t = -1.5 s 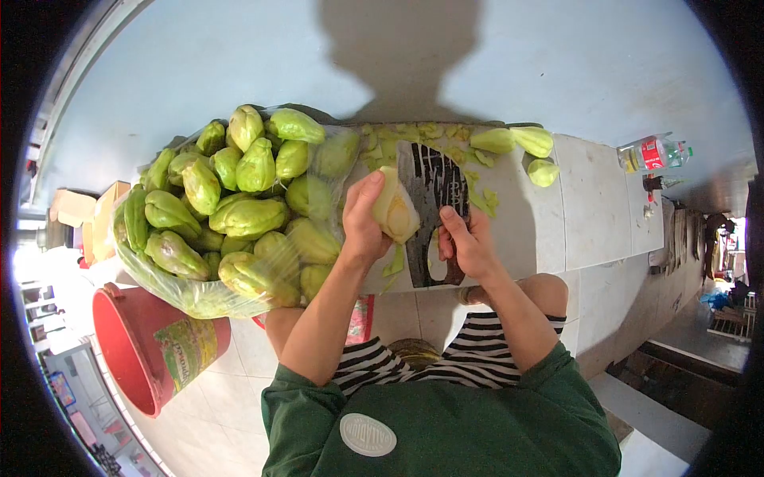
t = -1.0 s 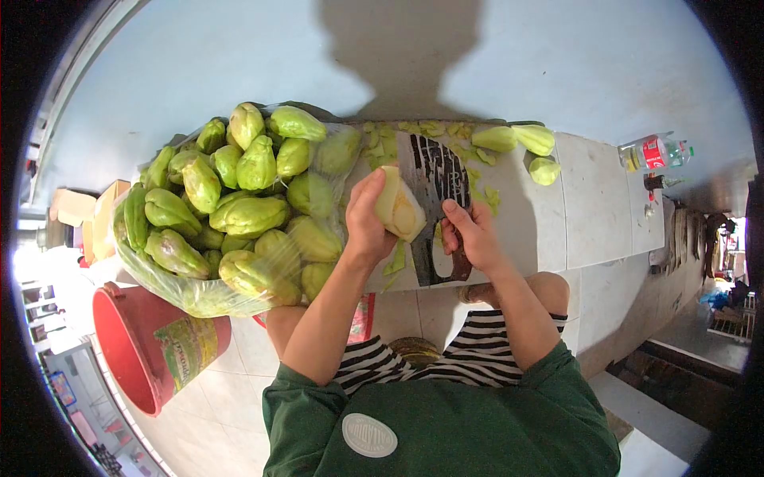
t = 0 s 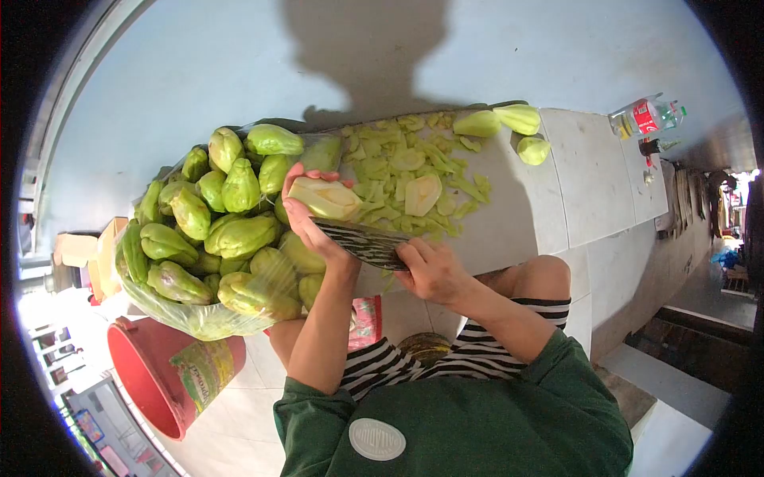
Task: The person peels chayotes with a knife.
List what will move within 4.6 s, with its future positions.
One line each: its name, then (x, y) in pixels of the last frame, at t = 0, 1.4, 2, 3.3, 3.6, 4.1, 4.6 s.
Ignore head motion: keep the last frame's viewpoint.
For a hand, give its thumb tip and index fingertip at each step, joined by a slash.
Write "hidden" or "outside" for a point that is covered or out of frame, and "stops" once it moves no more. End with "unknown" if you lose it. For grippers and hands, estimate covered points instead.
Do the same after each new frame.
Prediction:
black cleaver knife: (368, 244) (367, 236) (371, 225) (374, 211) (386, 204) (393, 203) (419, 200)
peeled chayote half: (325, 198) (341, 199) (355, 195) (364, 193) (357, 186) (349, 187) (338, 191)
left hand: (280, 201)/(300, 167) (302, 203)/(320, 168) (324, 200)/(333, 165) (333, 185)/(347, 163) (361, 181)/(344, 153) (360, 185)/(338, 152) (296, 172)/(335, 145)
right hand: (395, 274)/(401, 255) (393, 267)/(397, 252) (393, 259)/(401, 245) (397, 240)/(404, 234) (402, 235)/(410, 231) (409, 230)/(415, 226) (431, 210)/(442, 224)

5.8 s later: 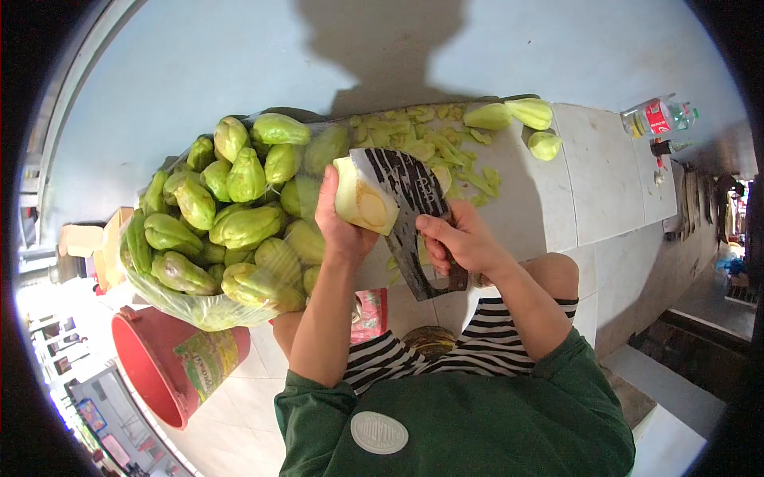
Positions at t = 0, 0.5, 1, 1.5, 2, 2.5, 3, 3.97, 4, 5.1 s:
black cleaver knife: (408, 209) (420, 198) (458, 160) (442, 167) (442, 167) (433, 170) (433, 173) (432, 182) (431, 183) (456, 177)
peeled chayote half: (363, 197) (379, 189) (334, 181) (338, 183) (369, 168) (361, 164) (329, 170) (178, 321) (178, 333) hidden
left hand: (318, 170)/(365, 154) (333, 162)/(362, 151) (303, 160)/(332, 146) (316, 159)/(347, 147) (377, 175)/(363, 140) (361, 172)/(353, 144) (292, 157)/(345, 140) (169, 332)/(174, 307) (169, 342)/(172, 320) (174, 385)/(158, 387)
right hand: (419, 221)/(437, 242) (428, 210)/(438, 225) (461, 183)/(470, 188) (451, 190)/(463, 195) (453, 193)/(464, 195) (447, 198)/(458, 196) (448, 201)/(458, 199) (446, 208)/(459, 207) (444, 209)/(458, 208) (466, 199)/(482, 201)

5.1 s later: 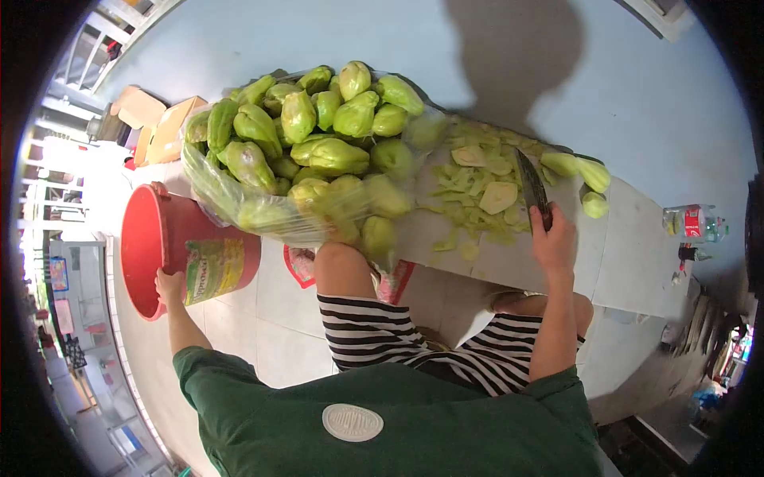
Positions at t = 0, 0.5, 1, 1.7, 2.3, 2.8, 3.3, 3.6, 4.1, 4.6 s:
black cleaver knife: (532, 188) (515, 189) (527, 186) (545, 189) (581, 194) (580, 202) (522, 211) (505, 206) (502, 201) (504, 199)
peeled chayote half: (499, 197) (499, 197) (499, 197) (499, 197) (499, 197) (500, 198) (461, 174) (439, 139) (451, 152) (455, 160)
red plastic bucket: (186, 252) (185, 253) (195, 260) (222, 292) stops
left hand: (172, 272)/(154, 267) (168, 270)/(165, 266) (189, 287)/(187, 282) (256, 324)/(252, 322) (503, 210)/(509, 182) (496, 216)/(497, 186) (454, 167)/(469, 177) (444, 146)/(450, 125) (427, 119)/(467, 131) (430, 121)/(471, 137)
right hand: (535, 208)/(544, 216) (519, 206)/(531, 211) (531, 205)/(541, 214) (549, 210)/(556, 217) (580, 217)/(583, 228) (577, 223)/(582, 232) (529, 229)/(530, 238) (516, 218)/(517, 231) (515, 209)/(514, 228) (516, 209)/(516, 229)

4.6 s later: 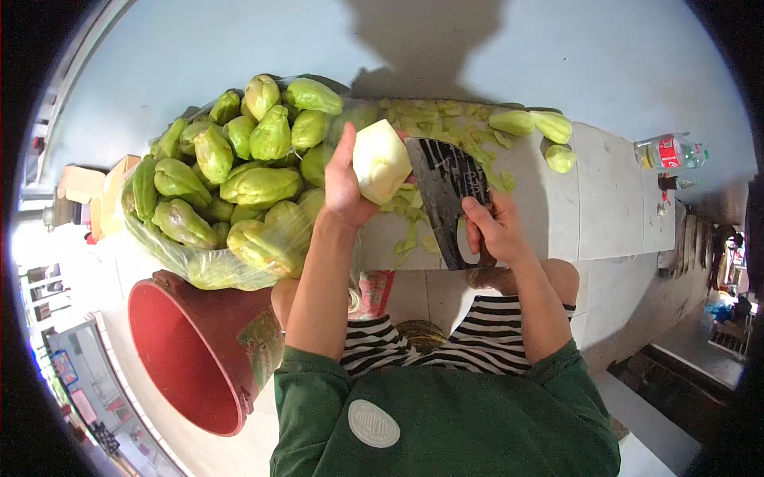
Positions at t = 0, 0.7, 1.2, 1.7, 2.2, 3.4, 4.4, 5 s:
black cleaver knife: (450, 191) (450, 188) (457, 179) (392, 216) (395, 212) (397, 200) (427, 181) (451, 186)
peeled chayote half: (381, 161) (402, 179) (407, 174) (346, 161) (354, 161) (384, 167) (387, 159) (380, 162)
left hand: (340, 125)/(394, 129) (377, 134)/(413, 147) (376, 136)/(422, 138) (298, 160)/(331, 129) (311, 161)/(340, 130) (345, 163)/(378, 139) (365, 144)/(397, 130) (344, 130)/(395, 125)
right hand: (466, 200)/(473, 222) (462, 194)/(469, 219) (466, 185)/(466, 210) (418, 250)/(423, 232) (419, 248)/(423, 229) (421, 237)/(427, 224) (443, 210)/(451, 210) (465, 199)/(473, 220)

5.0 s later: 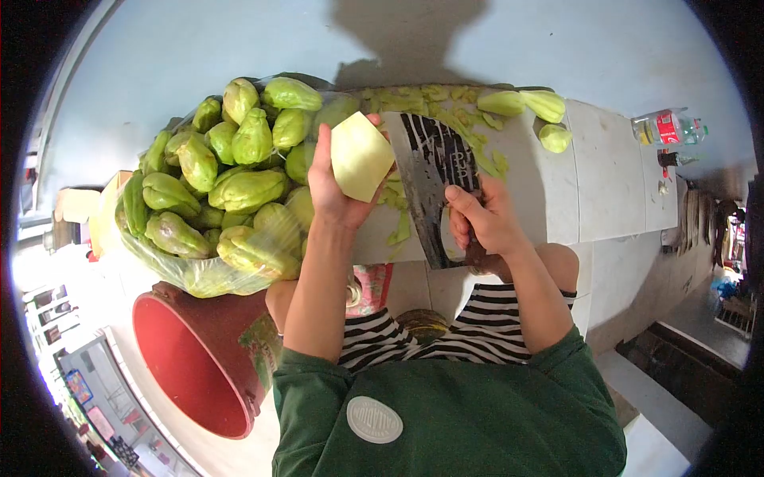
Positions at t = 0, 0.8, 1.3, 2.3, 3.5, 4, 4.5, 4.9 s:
black cleaver knife: (433, 176) (446, 167) (434, 180) (401, 180) (410, 154) (403, 164) (409, 151) (420, 142)
peeled chayote half: (361, 156) (338, 155) (364, 156) (346, 146) (351, 154) (352, 151) (354, 151) (359, 155)
left hand: (318, 128)/(370, 118) (314, 133)/(351, 123) (351, 135)/(365, 133) (340, 139)/(330, 134) (341, 147)/(336, 145) (343, 145)/(333, 142) (342, 143)/(339, 139) (350, 143)/(343, 136)
right hand: (450, 190)/(460, 211) (457, 183)/(465, 201) (449, 191)/(457, 212) (430, 214)/(434, 202) (434, 193)/(439, 183) (429, 203)/(431, 192) (431, 190)/(438, 177) (438, 181)/(445, 171)

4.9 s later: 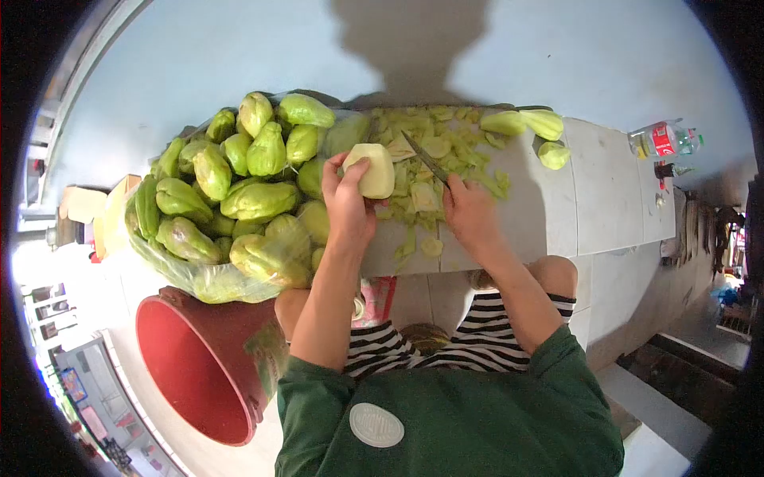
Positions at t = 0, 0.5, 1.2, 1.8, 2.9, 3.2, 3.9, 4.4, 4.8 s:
black cleaver knife: (427, 160) (432, 165) (436, 188) (430, 219) (476, 170) (501, 174) (558, 179) (585, 161) (571, 156)
peeled chayote half: (371, 171) (340, 166) (363, 179) (409, 182) (197, 252) (208, 363) hidden hidden hidden
left hand: (364, 158)/(356, 152) (341, 156)/(358, 130) (344, 153)/(376, 166) (398, 173)/(398, 190) (205, 269)/(196, 258) (207, 370)/(205, 360) (261, 265)/(244, 243) (519, 138)/(524, 110) (505, 132)/(499, 106)
right hand: (443, 196)/(450, 187) (445, 190)/(454, 190) (454, 216)/(464, 208) (454, 239)/(459, 219) (486, 197)/(493, 200) (513, 202)/(518, 204) (561, 202)/(565, 207) (584, 188)/(586, 192) (570, 179)/(575, 187)

